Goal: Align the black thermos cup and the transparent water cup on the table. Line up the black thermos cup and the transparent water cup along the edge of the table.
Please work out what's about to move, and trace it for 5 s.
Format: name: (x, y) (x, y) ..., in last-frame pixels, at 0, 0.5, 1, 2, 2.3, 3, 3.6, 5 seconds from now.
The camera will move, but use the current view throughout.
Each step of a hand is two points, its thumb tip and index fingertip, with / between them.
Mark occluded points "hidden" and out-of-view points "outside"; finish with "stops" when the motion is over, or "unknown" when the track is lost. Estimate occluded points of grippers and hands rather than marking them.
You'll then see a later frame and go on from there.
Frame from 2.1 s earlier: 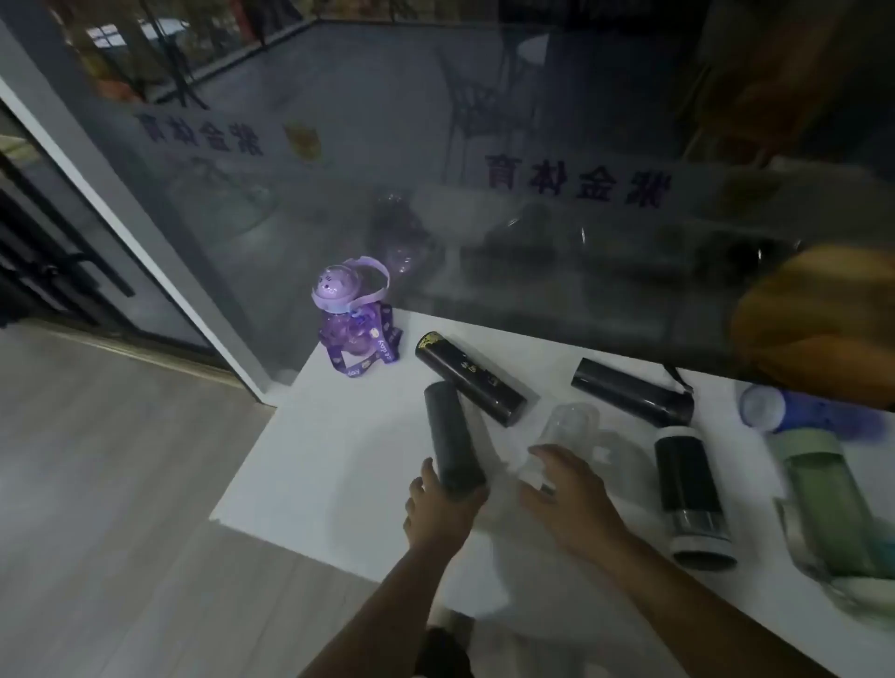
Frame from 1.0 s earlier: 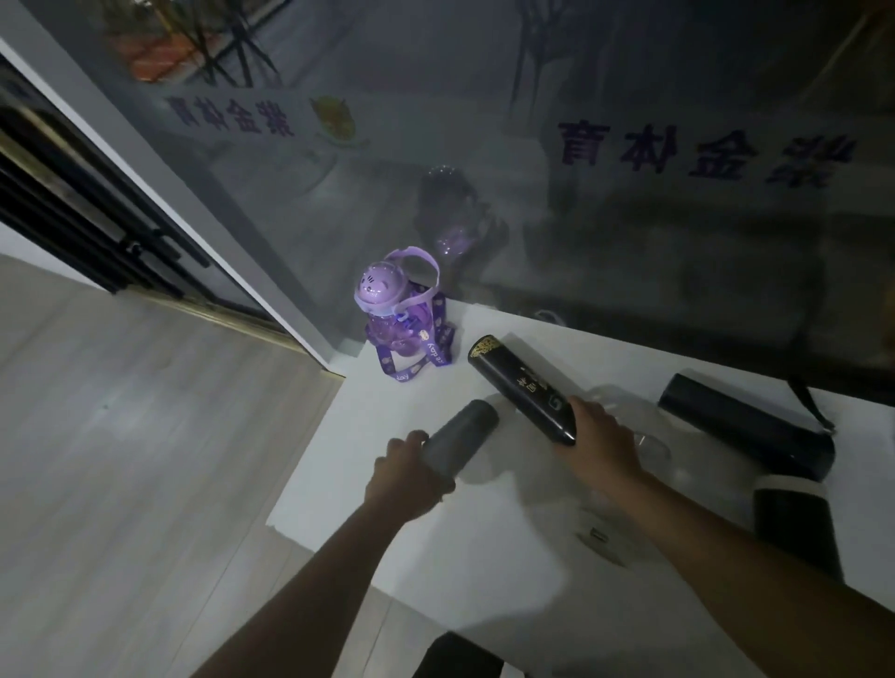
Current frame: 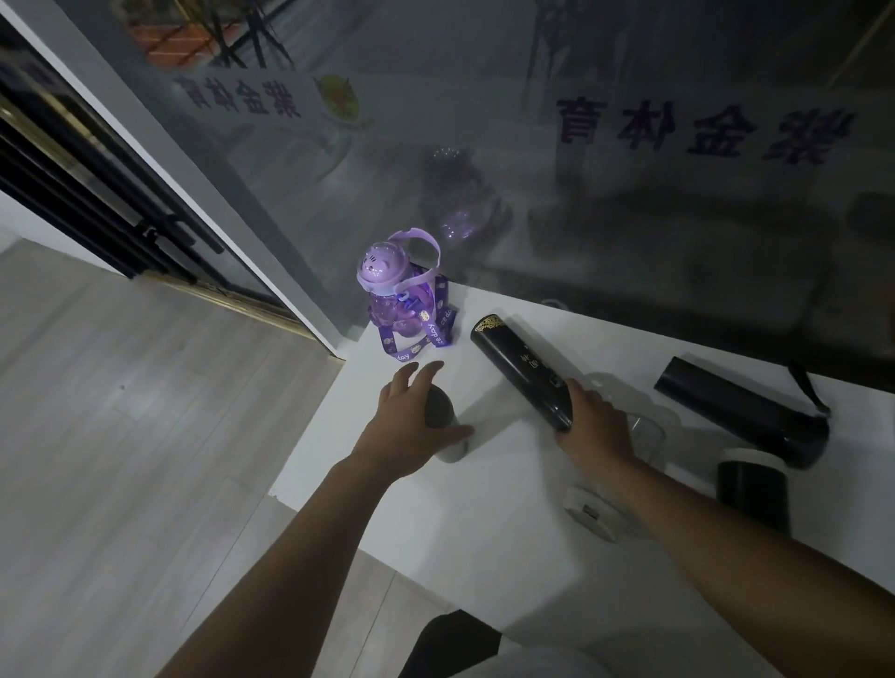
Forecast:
tall black thermos with gold pattern: (523, 372) (503, 331) (495, 354) stops
transparent cup with cream lid: (615, 482) (615, 482) (615, 482) (634, 486) (639, 480) (593, 478) (586, 477) (570, 478)
black thermos with silver and white bands: (754, 498) (754, 498) (754, 498) (754, 498) (754, 498) (742, 535) (735, 542) (713, 533)
left hand: (470, 423)/(442, 361) (388, 469)/(362, 441) (410, 514)/(400, 462) (650, 572)/(595, 483) (668, 551)/(608, 492) (609, 516)/(601, 435) (593, 524)/(607, 438) (756, 634)/(685, 531)
right hand: (554, 434)/(568, 385) (510, 359)/(525, 311) (463, 348)/(477, 318) (718, 639)/(775, 617) (752, 645)/(788, 601) (715, 609)/(741, 579) (729, 620)/(788, 598) (878, 657)/(876, 598)

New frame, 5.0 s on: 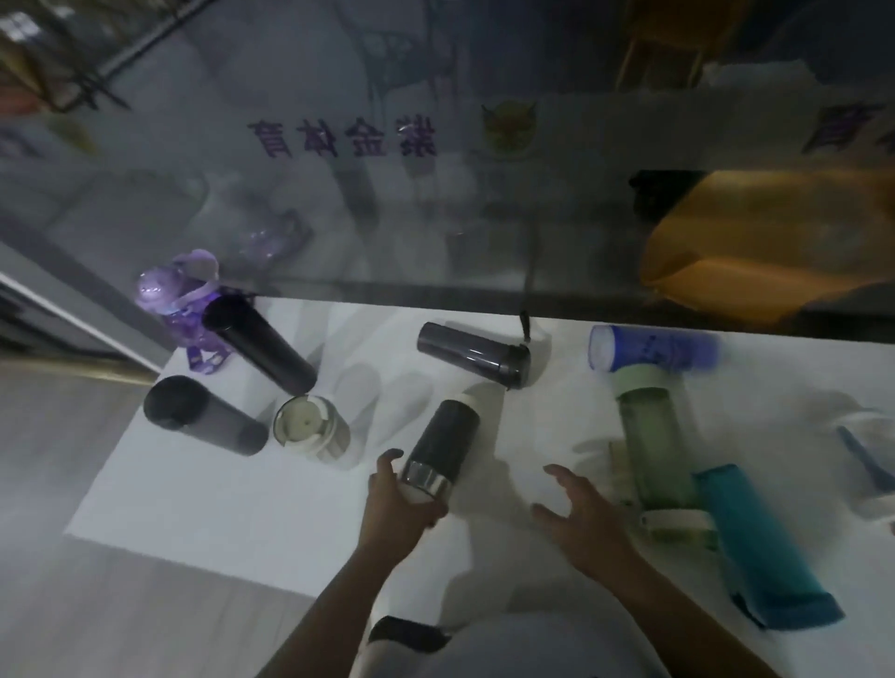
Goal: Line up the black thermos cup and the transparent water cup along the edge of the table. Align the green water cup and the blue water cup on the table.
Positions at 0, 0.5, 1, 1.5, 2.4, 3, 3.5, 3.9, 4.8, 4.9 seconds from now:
black thermos with silver and white bands: (439, 450) (392, 482) (377, 483) stops
smoky black bottle with wrist strap: (474, 354) (474, 354) (473, 353) (464, 347) (460, 358) (455, 352) stops
green water bottle: (659, 453) (659, 453) (659, 453) (659, 453) (659, 453) (659, 453) (652, 449) (637, 443) (615, 448) (615, 445)
left hand: (450, 513)/(407, 451) (393, 505)/(382, 435) (402, 505)/(351, 433) (395, 541)/(358, 463) (438, 544)/(396, 470) (674, 546)/(617, 470) (732, 543)/(642, 510) (684, 539)/(618, 514) (644, 529)/(613, 479) (652, 516)/(619, 463)
right hand: (532, 504)/(543, 464) (496, 504)/(508, 467) (493, 398)/(509, 353) (490, 386)/(494, 341) (437, 366)/(444, 320) (773, 541)/(794, 504) outside outside (831, 587)/(828, 539) (817, 577)/(810, 533)

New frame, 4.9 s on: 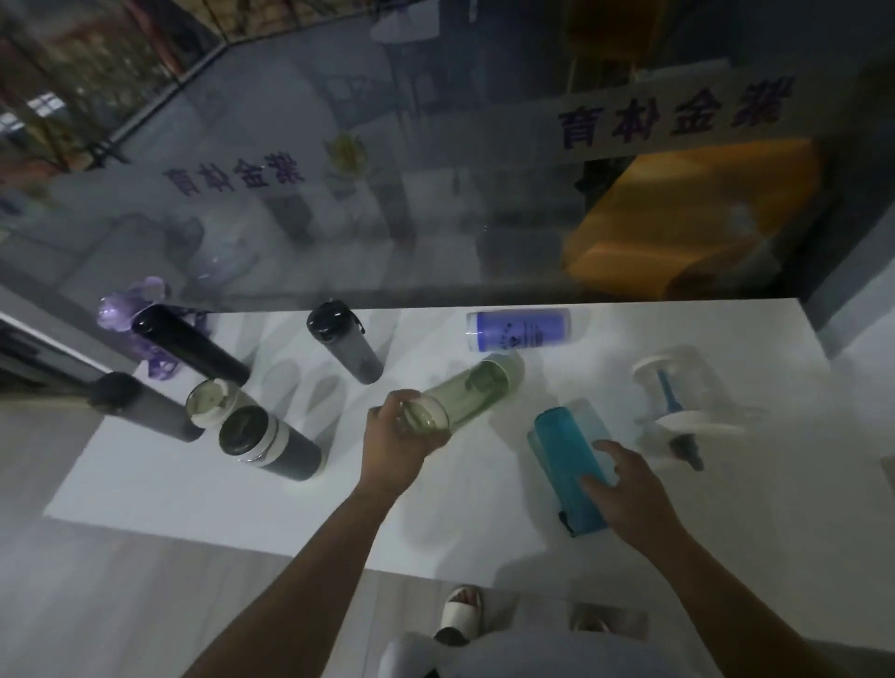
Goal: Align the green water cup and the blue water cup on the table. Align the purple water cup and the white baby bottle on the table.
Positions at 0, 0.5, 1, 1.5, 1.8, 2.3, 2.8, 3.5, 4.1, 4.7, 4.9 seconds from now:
green water bottle: (460, 397) (412, 445) (404, 445) stops
blue-purple printed cup: (517, 330) (517, 330) (517, 330) (516, 324) (519, 330) (514, 320) (482, 320) stops
teal blue water bottle: (572, 470) (572, 470) (572, 470) (572, 470) (572, 470) (572, 470) (572, 470) (572, 470) (572, 470) (564, 450) (565, 451)
left hand: (448, 437)/(423, 399) (409, 443)/(406, 390) (477, 379)/(454, 307) (485, 358)/(480, 300) (486, 351)/(490, 300) (478, 330)/(484, 296) (472, 320)/(489, 276) (535, 323)/(545, 247) (639, 504)/(556, 459) (616, 486)/(545, 470) (607, 484)/(539, 437)
right hand: (582, 476)/(594, 447) (554, 472)/(563, 440) (591, 475)/(594, 438) (627, 474)/(642, 439) (605, 497)/(623, 462) (573, 519)/(595, 485) (589, 480)/(607, 456) (669, 461)/(693, 440) (707, 467)/(726, 432) (738, 480)/(739, 433) (720, 458)/(723, 429)

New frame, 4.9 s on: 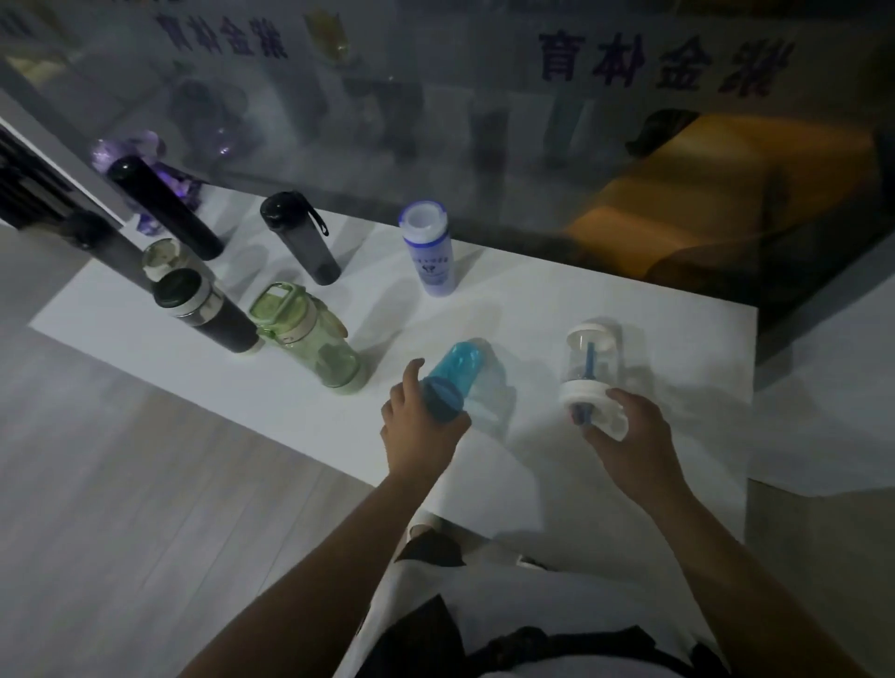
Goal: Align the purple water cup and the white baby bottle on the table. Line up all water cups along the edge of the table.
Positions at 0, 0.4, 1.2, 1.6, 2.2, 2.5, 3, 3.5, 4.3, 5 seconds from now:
teal blue water bottle: (450, 382) (444, 374) (434, 367) (434, 367) (434, 367) (434, 367) (434, 367) (434, 367) hidden hidden
white baby bottle with straw: (592, 373) (592, 373) (583, 367) (585, 363) (586, 402) (590, 405) (590, 405) (590, 405) hidden hidden
left hand: (467, 415)/(422, 360) (451, 380)/(453, 332) (469, 413)/(450, 338) (468, 425)/(450, 351) (462, 431)/(451, 357) (463, 418)/(450, 343) (419, 445)/(385, 365) (233, 483)/(209, 412) (17, 329)/outside (75, 269)/(85, 234)
right hand: (578, 422)/(598, 400) (572, 418)/(593, 399) (546, 386)/(599, 344) (560, 389)/(582, 335) (541, 401)/(585, 403) (533, 352)/(561, 341) (438, 434)/(465, 362) (244, 480)/(282, 415) outside/(21, 186) (119, 184)/(130, 152)

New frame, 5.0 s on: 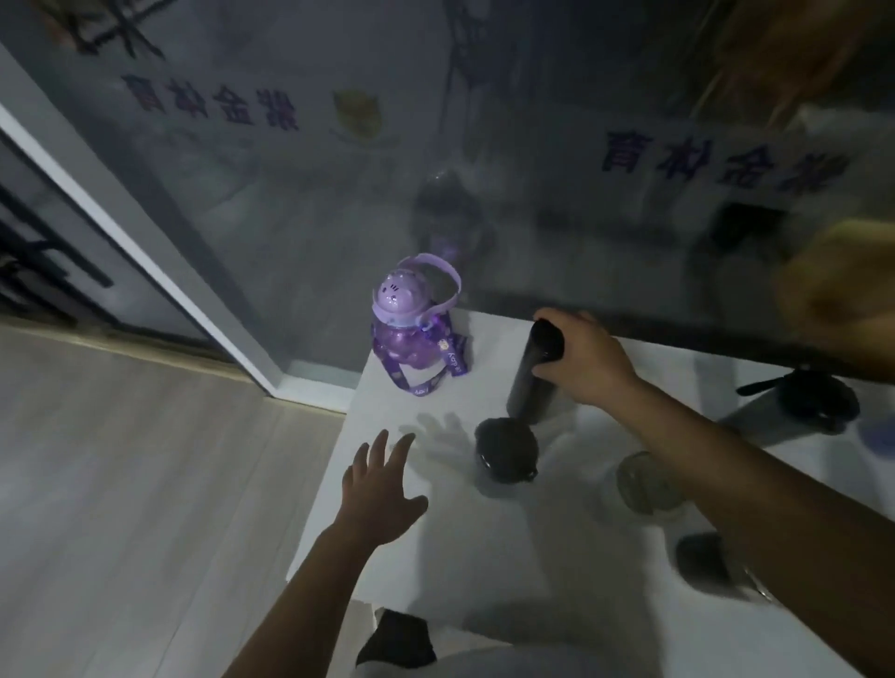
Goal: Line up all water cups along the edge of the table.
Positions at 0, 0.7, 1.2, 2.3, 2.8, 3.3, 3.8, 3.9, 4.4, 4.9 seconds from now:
dark gray tumbler with black lid: (505, 452) (505, 452) (505, 452) (540, 336) stops
tall black thermos with gold pattern: (536, 370) (475, 315) (483, 315) stops
transparent cup with cream lid: (646, 485) (646, 485) (646, 485) (646, 485) (646, 485) (643, 484) (641, 434) (639, 399) (606, 359) (612, 357)
left hand: (427, 494)/(409, 429) (387, 472)/(396, 415) (398, 486)/(410, 428) (418, 486)/(428, 432) (438, 487)/(444, 431) (485, 502)/(480, 441) (474, 505)/(478, 443) (479, 507)/(479, 445) (483, 534)/(483, 467) (499, 548)/(492, 483)
right hand: (535, 369)/(537, 316) (466, 301)/(479, 256) (461, 403)/(507, 351) (529, 330)/(550, 286) (558, 340)/(595, 288) (623, 511)/(642, 438) (639, 466)/(632, 405) (636, 430)/(635, 372) (606, 368)/(611, 320) (643, 348)/(665, 300)

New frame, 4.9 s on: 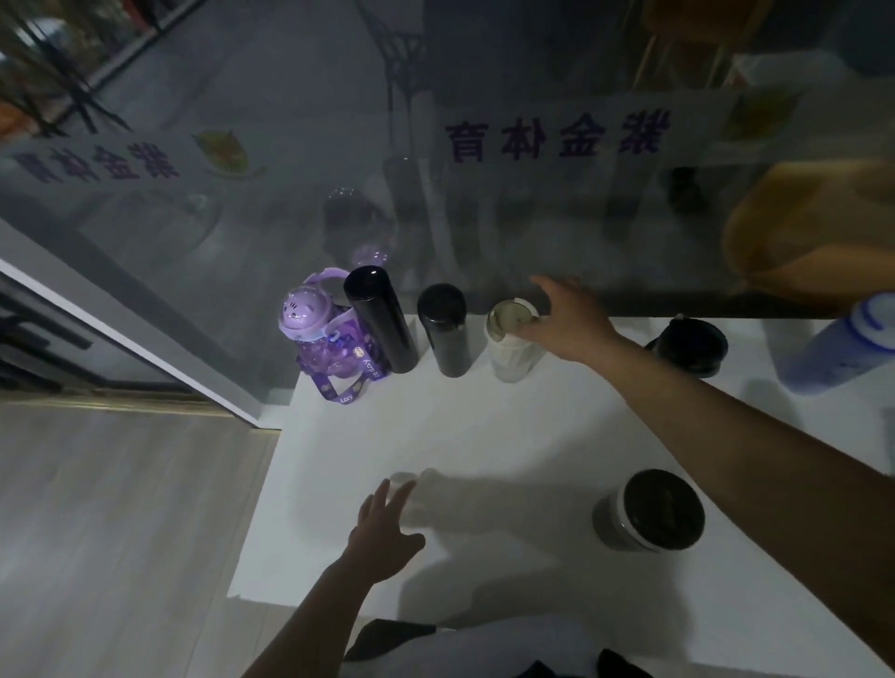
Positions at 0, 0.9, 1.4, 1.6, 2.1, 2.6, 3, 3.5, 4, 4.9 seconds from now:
black thermos with silver and white bands: (650, 510) (650, 510) (650, 510) (650, 510) (637, 510) (665, 466) (662, 349) (662, 341) (671, 339) (671, 339)
smoky black bottle with wrist strap: (687, 348) (597, 341) (582, 336) stops
left hand: (420, 538)/(412, 477) (472, 549)/(457, 479) (485, 548)/(462, 479) (485, 537)/(459, 474) (525, 518)/(497, 456) (534, 530)/(511, 464) (541, 527)/(518, 460) (539, 525)/(520, 458) (588, 514)/(571, 453) outside
right hand: (512, 325)/(534, 275) (590, 336)/(607, 286) (570, 342)/(587, 284) (585, 334)/(621, 276) (607, 534)/(649, 456) (661, 465)/(671, 405) (659, 354)/(673, 302) (658, 342)/(673, 288) (810, 359)/(835, 325) outside

